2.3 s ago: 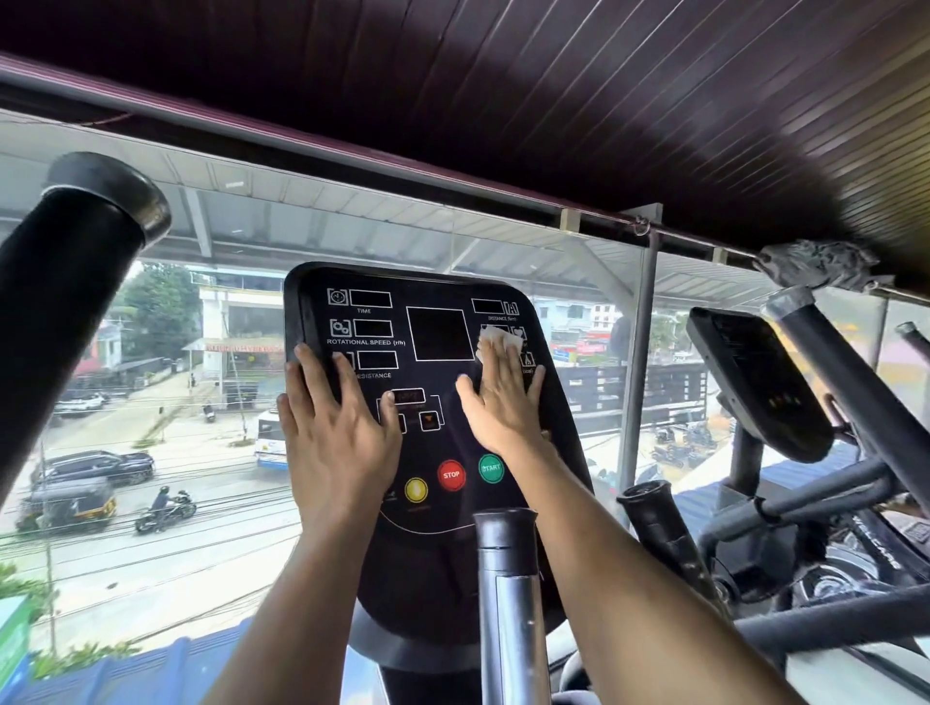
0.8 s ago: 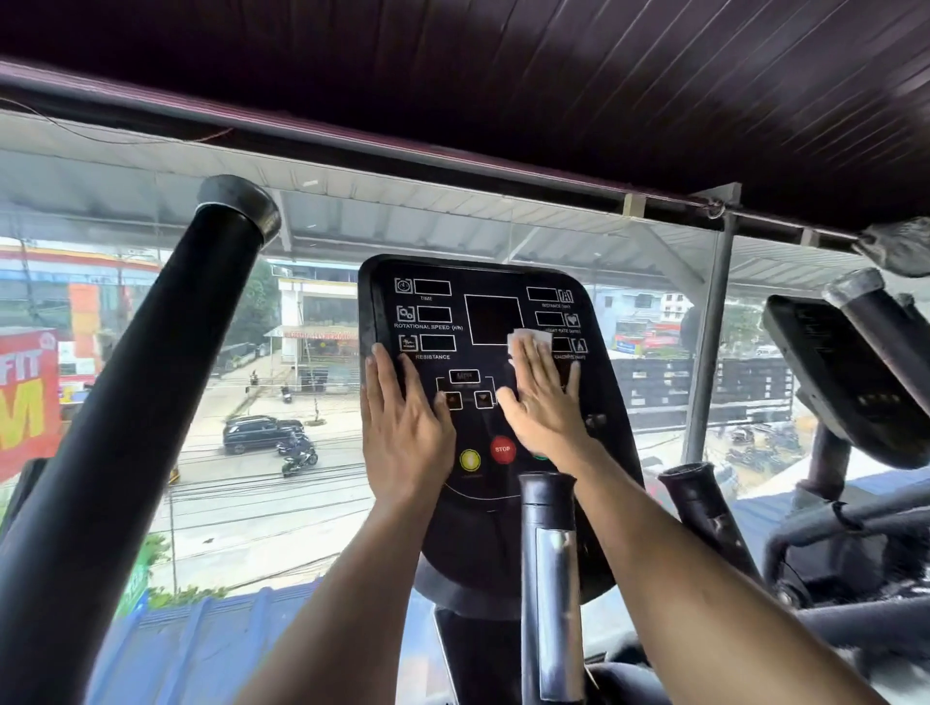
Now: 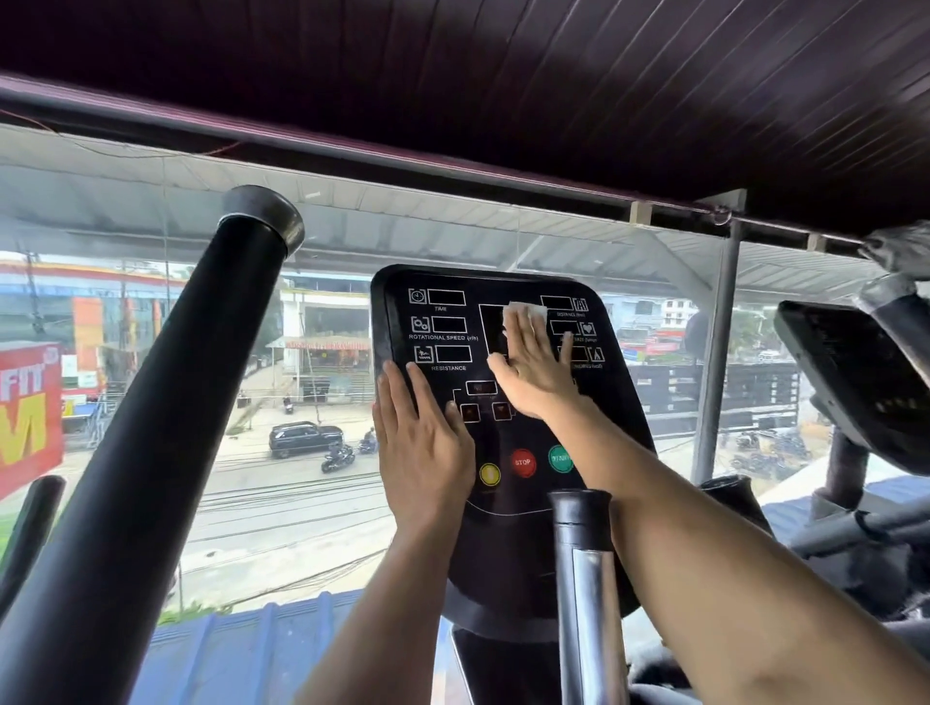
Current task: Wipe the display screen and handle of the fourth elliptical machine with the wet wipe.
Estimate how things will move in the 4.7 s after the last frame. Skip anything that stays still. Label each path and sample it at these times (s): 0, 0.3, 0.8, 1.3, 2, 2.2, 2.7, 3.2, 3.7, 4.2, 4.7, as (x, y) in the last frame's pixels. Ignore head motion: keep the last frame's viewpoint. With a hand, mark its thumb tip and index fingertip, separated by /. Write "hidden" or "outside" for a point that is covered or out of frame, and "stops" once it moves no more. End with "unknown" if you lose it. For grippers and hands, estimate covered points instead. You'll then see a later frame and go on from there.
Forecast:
white wet wipe: (525, 317) (527, 339) (508, 344) (473, 340) (428, 334) (420, 298) (441, 385) (444, 355) (480, 364) (514, 370) (546, 361)
left hand: (442, 403)/(403, 368) (441, 404)/(403, 370) (437, 404)/(400, 368) (420, 396)/(390, 371) (409, 401)/(392, 381) (398, 403)/(388, 379) (394, 418)/(388, 388) (397, 433)/(386, 397) (422, 428)/(388, 389) (420, 432)/(404, 389) (419, 431)/(402, 390)
right hand: (494, 358)/(512, 312) (509, 378)/(514, 333) (497, 389)/(502, 336) (470, 407)/(462, 346) (446, 390)/(423, 332) (429, 360)/(412, 305) (462, 463)/(434, 393) (449, 432)/(434, 366) (476, 423)/(468, 360) (496, 429)/(497, 364) (524, 405)/(532, 350)

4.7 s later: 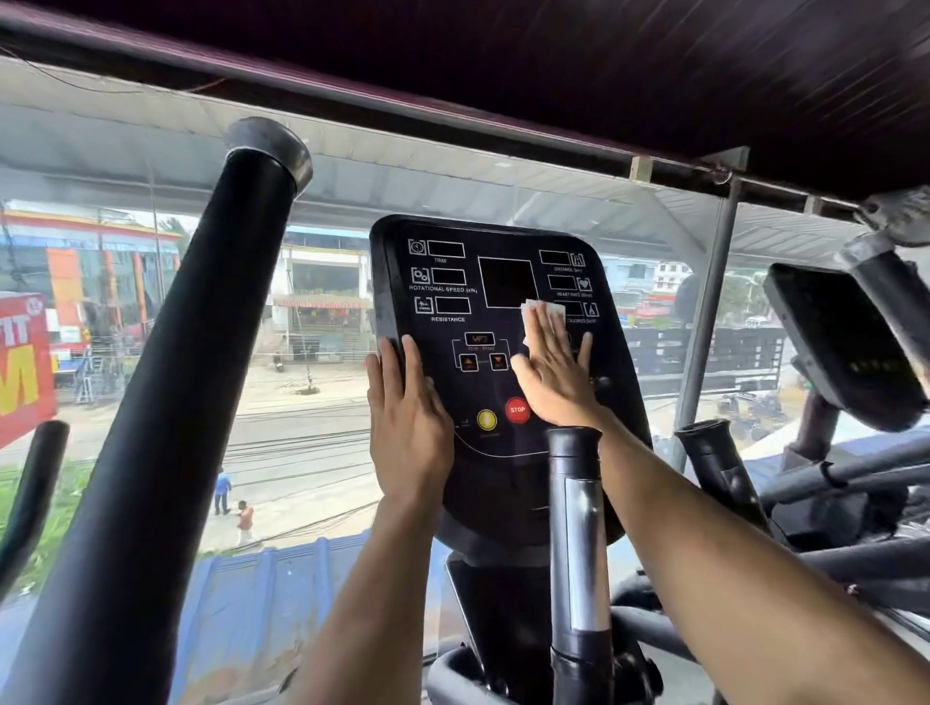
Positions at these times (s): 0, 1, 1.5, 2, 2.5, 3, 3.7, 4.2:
white wet wipe: (543, 315) (585, 313) (606, 348) (610, 389) (607, 391) (600, 375) (536, 358) (496, 360)
left hand: (420, 380)/(403, 341) (428, 387)/(407, 342) (405, 390)/(386, 346) (405, 393)/(386, 349) (410, 388)/(395, 346) (399, 398)/(388, 359) (420, 375)/(395, 345) (400, 370)/(387, 336)
right hand: (520, 357)/(530, 305) (552, 338)/(572, 298) (576, 382)/(598, 342) (594, 434)/(605, 382) (591, 431)/(597, 377) (577, 413)/(587, 368) (507, 431)/(519, 372) (486, 431)/(486, 365)

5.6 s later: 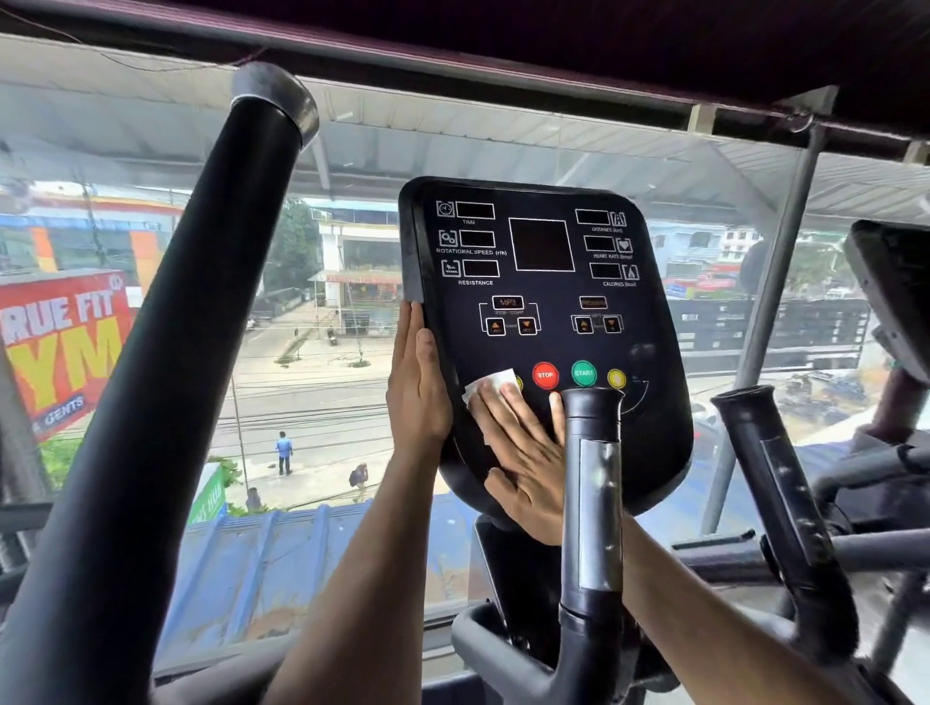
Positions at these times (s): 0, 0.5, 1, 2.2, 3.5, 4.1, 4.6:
white wet wipe: hidden hidden (521, 394) (584, 376) (708, 258) (661, 321) (661, 320)
left hand: (418, 330)/(416, 298) (426, 334)/(414, 303) (442, 338)/(416, 303) (479, 353)/(435, 306) (586, 324)/(562, 273) (591, 326)/(563, 273) (593, 327)/(562, 275)

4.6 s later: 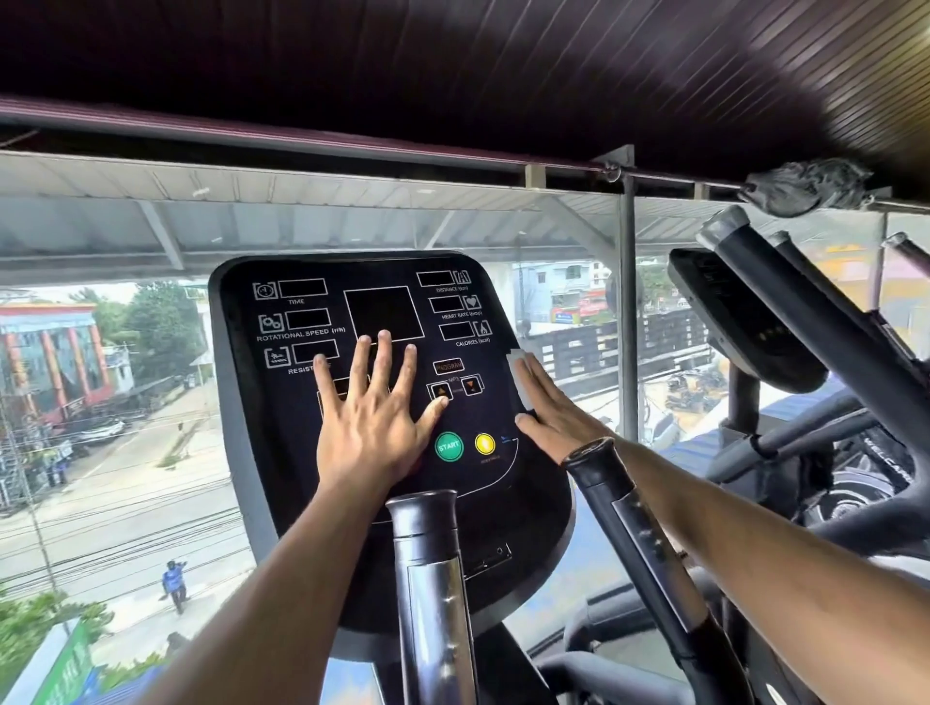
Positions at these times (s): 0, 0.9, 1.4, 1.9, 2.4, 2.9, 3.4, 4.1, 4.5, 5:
white wet wipe: (519, 371) (485, 291) (511, 337) (530, 364) (560, 434) (551, 407) (588, 377) (474, 414) (506, 459) (535, 476)
left hand: (445, 395)/(407, 343) (443, 396)/(408, 340) (446, 395)/(408, 342) (447, 395)/(408, 342) (447, 394)/(407, 342) (447, 394)/(409, 343) (433, 420)/(394, 358) (414, 471)/(395, 411) (420, 475)/(398, 412) (416, 478)/(400, 407)
right hand: (522, 414)/(521, 359) (493, 328)/(481, 280) (519, 339)/(513, 330) (540, 369)/(532, 366) (576, 447)/(562, 440) (559, 415)/(552, 412) (588, 375)/(583, 378) (513, 408)/(491, 409) (529, 495)/(506, 467) (527, 523)/(531, 489)

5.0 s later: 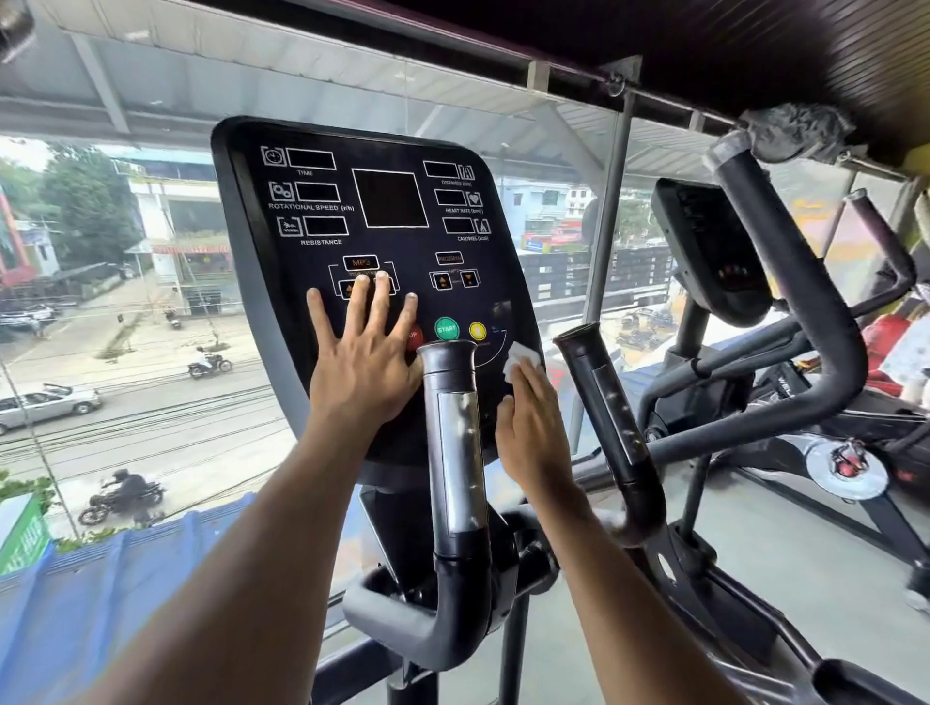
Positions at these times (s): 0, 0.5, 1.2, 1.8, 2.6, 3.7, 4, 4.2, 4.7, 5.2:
white wet wipe: (520, 360) (532, 347) (544, 377) (540, 414) hidden (504, 435) (514, 403) (499, 392) (488, 376) (481, 389)
left hand: (428, 344)/(409, 287) (432, 349)/(409, 289) (425, 347)/(411, 285) (421, 344)/(409, 287) (426, 348)/(408, 290) (402, 343)/(386, 292) (361, 354)/(332, 312) stops
right hand: (511, 396)/(514, 373) (530, 377)/(529, 356) (541, 406)/(546, 375) (542, 422)/(540, 414) (457, 478)/(459, 477) (511, 438)/(502, 429) (524, 418)/(510, 403) (513, 419)/(498, 395) (486, 426)/(476, 388) (465, 445)/(464, 394)

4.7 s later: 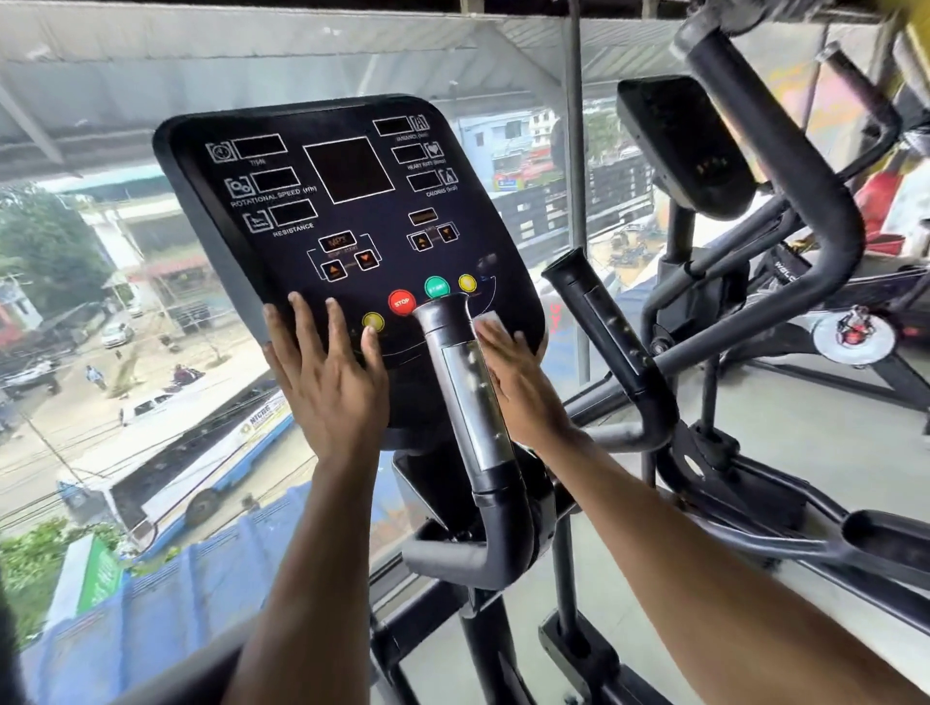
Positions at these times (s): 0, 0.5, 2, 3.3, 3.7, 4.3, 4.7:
white wet wipe: (487, 326) (484, 340) (409, 381) (391, 404) (386, 385) (391, 388) (380, 232)
left hand: (361, 328)/(321, 304) (356, 330)/(322, 306) (304, 372)/(266, 340) (304, 375)/(273, 342) (297, 377)/(270, 345) (298, 375)/(267, 341) (310, 377)/(272, 344)
right hand: (496, 374)/(479, 340) (480, 396)/(468, 348) (455, 380)/(429, 372) (447, 427)/(416, 414) (435, 411)/(408, 391) (463, 381)/(440, 383) (394, 228)/(371, 225)

